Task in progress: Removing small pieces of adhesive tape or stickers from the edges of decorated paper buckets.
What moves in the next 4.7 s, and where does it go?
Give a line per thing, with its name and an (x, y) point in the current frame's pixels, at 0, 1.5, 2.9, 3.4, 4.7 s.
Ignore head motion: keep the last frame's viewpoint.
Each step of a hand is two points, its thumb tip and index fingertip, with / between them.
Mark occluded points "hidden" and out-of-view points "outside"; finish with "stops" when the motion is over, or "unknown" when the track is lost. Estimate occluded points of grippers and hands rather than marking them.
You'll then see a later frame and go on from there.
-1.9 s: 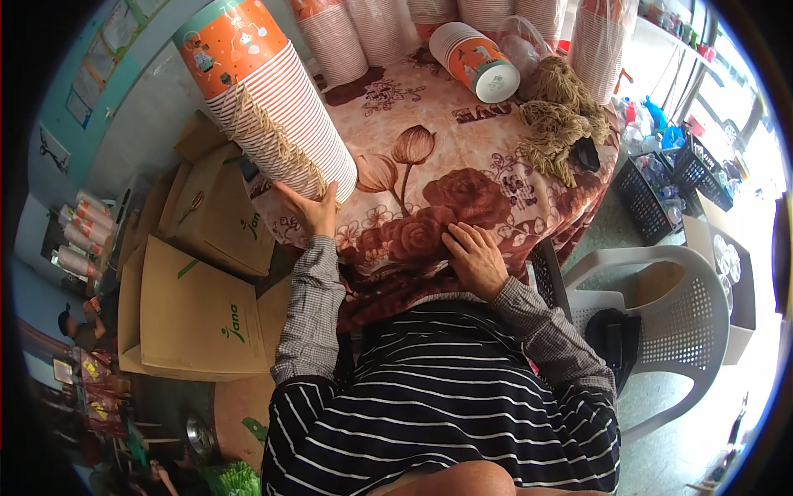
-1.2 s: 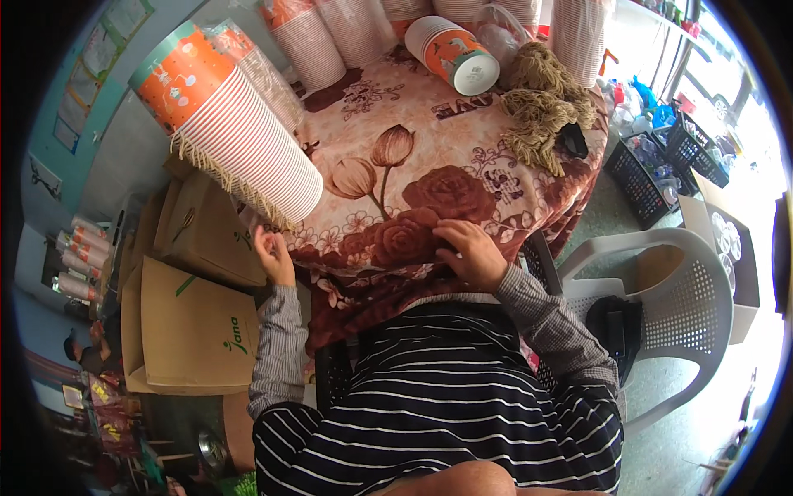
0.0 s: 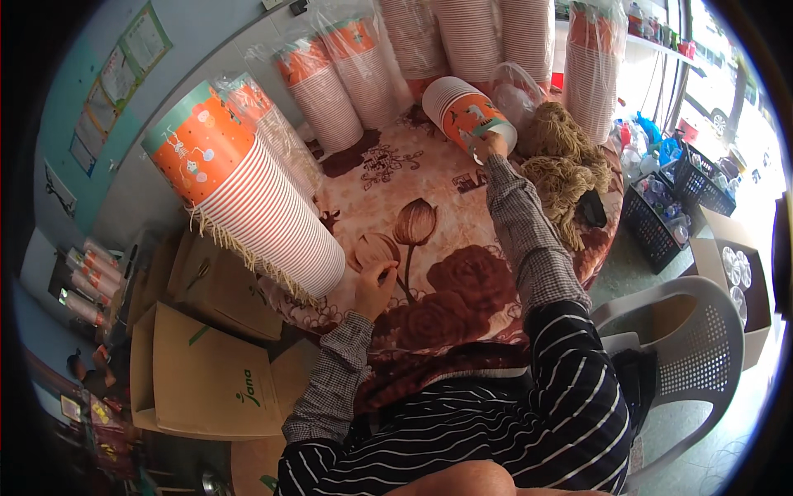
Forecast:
short stack of orange paper buckets: (461, 110) (364, 224) (472, 209) stops
orange trick-or-treat paper bucket: (481, 125) (420, 228) (496, 190) (422, 246) (409, 257)
left hand: (393, 270)/(392, 263) (371, 240)/(362, 217) (405, 239)/(399, 228) (364, 237)/(383, 223) (359, 247)/(360, 237)
right hand: (468, 135)/(476, 141) (435, 277)/(435, 271) (537, 198)/(532, 199) (483, 250)/(471, 252) (540, 225)/(548, 232)

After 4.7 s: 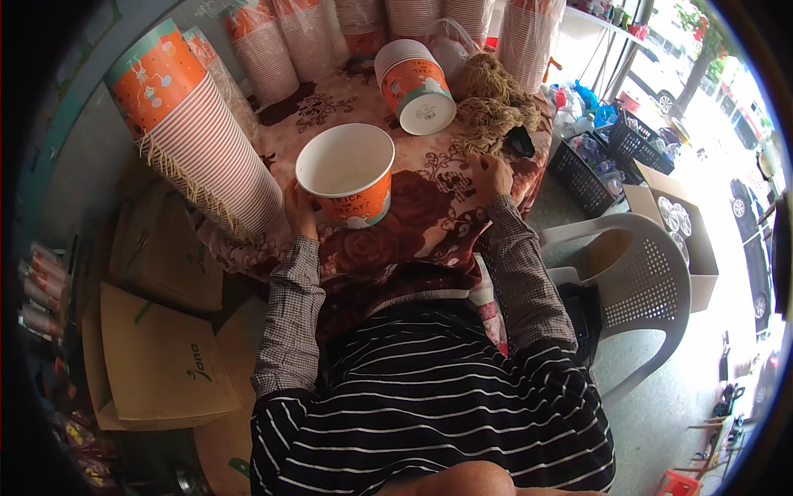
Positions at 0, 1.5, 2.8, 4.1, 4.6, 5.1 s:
piece of twine: hidden hidden (409, 262) (403, 306) (404, 304) (414, 294)
left hand: (299, 179)/(300, 172) (314, 182)/(312, 176) (344, 306)/(357, 319) (390, 292)/(386, 309) (395, 286)/(388, 308) (405, 294)/(399, 295)
right hand: (475, 156)/(483, 164) (466, 146)/(465, 137) (358, 309)/(357, 295) (414, 310)/(414, 311) (416, 313)/(416, 306) (421, 300)/(424, 290)

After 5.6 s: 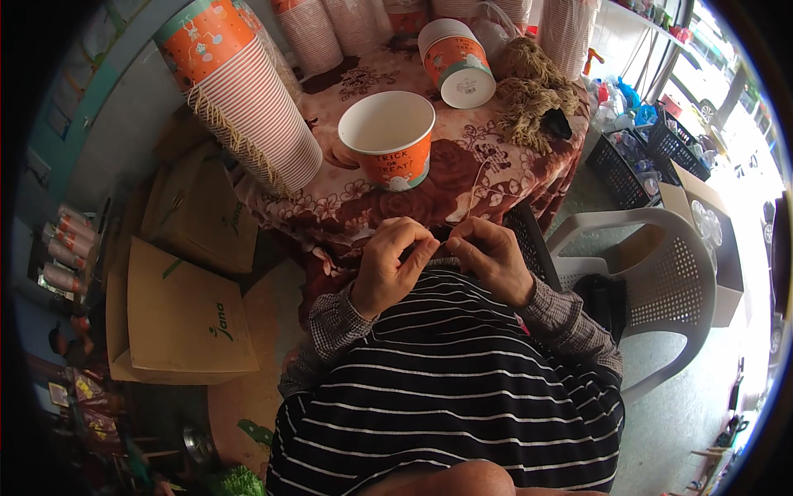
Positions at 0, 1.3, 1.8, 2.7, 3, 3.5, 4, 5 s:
orange trick-or-treat paper bucket: (388, 140) (388, 140) (388, 140) (412, 243) (402, 257) (402, 259) (406, 261) (415, 262)
piece of twine: (442, 242) (440, 240) (449, 230) (469, 220) (439, 245) (449, 236) (455, 225) (447, 215)
left hand: (438, 242)/(430, 240) (430, 235)/(429, 230) (439, 226)/(436, 219) (372, 231)/(371, 214) (390, 249)/(398, 237) (393, 246)/(400, 236) (392, 231)/(402, 224) (436, 224)/(439, 216)
right hand: (452, 242)/(453, 246) (449, 245)/(453, 241) (460, 233)/(463, 228) (480, 230)/(481, 226) (449, 248)/(448, 245) (453, 243)/(455, 246) (443, 245)/(446, 242) (455, 202)/(455, 190)

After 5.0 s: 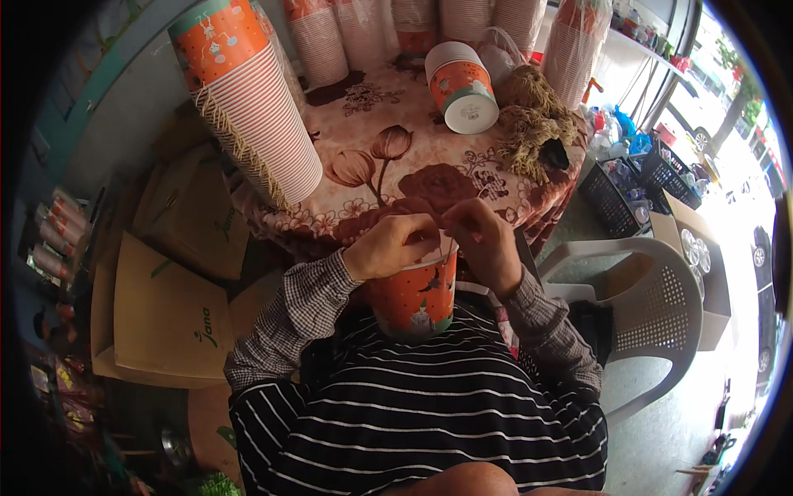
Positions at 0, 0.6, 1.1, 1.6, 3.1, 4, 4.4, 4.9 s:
piece of twine: (446, 241) (441, 231) (452, 229) (454, 236) (470, 221) (455, 237) stops
left hand: (435, 249)/(438, 241) (428, 223)/(425, 218) (449, 238)/(451, 239) (458, 239)/(456, 233) (445, 240)/(449, 240) (449, 227)/(453, 228) stops
right hand: (455, 228)/(456, 217) (439, 231)/(440, 216) (453, 215)/(455, 202) (454, 218)/(458, 205) (479, 219)/(481, 217) (460, 221)/(457, 220) (459, 230)/(459, 229) (458, 238)/(461, 232)

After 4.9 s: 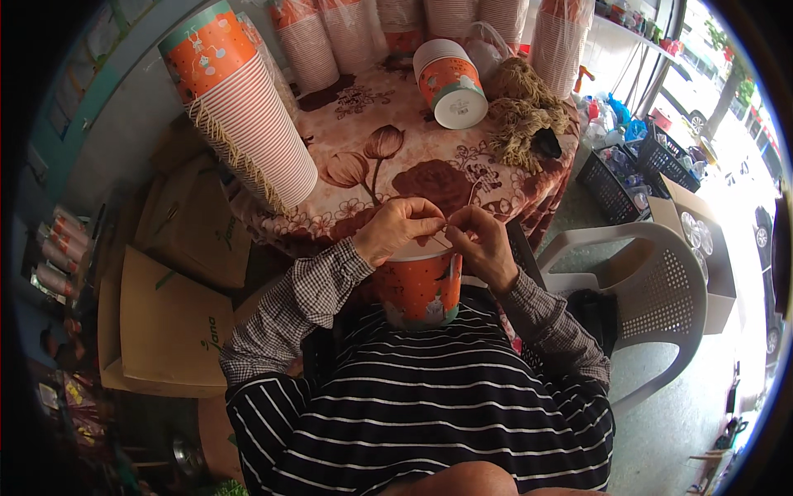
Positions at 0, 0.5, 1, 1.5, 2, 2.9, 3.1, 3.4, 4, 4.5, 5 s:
piece of twine: (447, 226) (448, 226) (444, 230) (444, 227) (449, 229) (456, 236) (456, 236) (457, 236) (459, 233) (460, 241) (460, 240)
left hand: (443, 221)/(445, 220) (445, 228)/(447, 228) (434, 217)/(442, 223) (434, 218)/(444, 224) (443, 224)/(451, 226) (445, 227)/(450, 231) (445, 229)/(451, 232) (444, 234)/(453, 232) (449, 239)/(455, 240) (458, 240)/(462, 238) (456, 240)/(458, 240)
right hand: (451, 231)/(454, 226) (452, 229)/(454, 224) (449, 230)/(448, 222) (448, 229)/(446, 218) (455, 226)/(451, 221) (467, 221)/(463, 221) (469, 220)/(465, 221) (469, 219)/(466, 221) (472, 214)/(470, 215) (466, 229)/(464, 227) (464, 225)/(463, 227)

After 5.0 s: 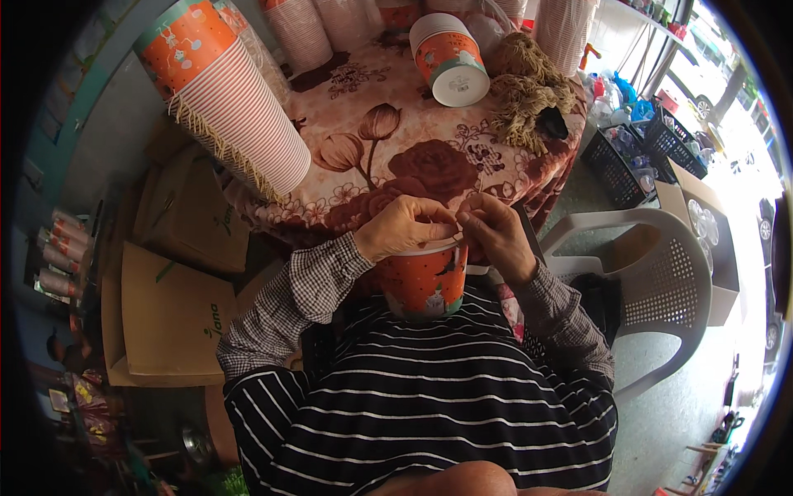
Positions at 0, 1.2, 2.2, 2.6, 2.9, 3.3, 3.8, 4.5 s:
orange trick-or-treat paper bucket: (423, 270) (417, 219) (419, 228) (426, 238) (424, 248) (418, 264) (417, 276) (402, 276)
piece of twine: (460, 229) (474, 216) (445, 234) (459, 243) (449, 246) (443, 251) (437, 252) (418, 232)
left hand: (455, 230)/(457, 229) (445, 245)/(445, 237) (439, 244)/(441, 232) (451, 254)/(456, 238) (441, 253)/(444, 238) (441, 261)/(437, 246) (431, 260)/(429, 250) (375, 232)/(376, 233)
right hand: (464, 214)/(463, 215) (506, 176)/(501, 180) (455, 239)/(453, 228) (468, 234)/(469, 231) (460, 236)/(461, 233) (451, 246)/(454, 239) (454, 250)/(459, 245) (497, 233)/(492, 206)

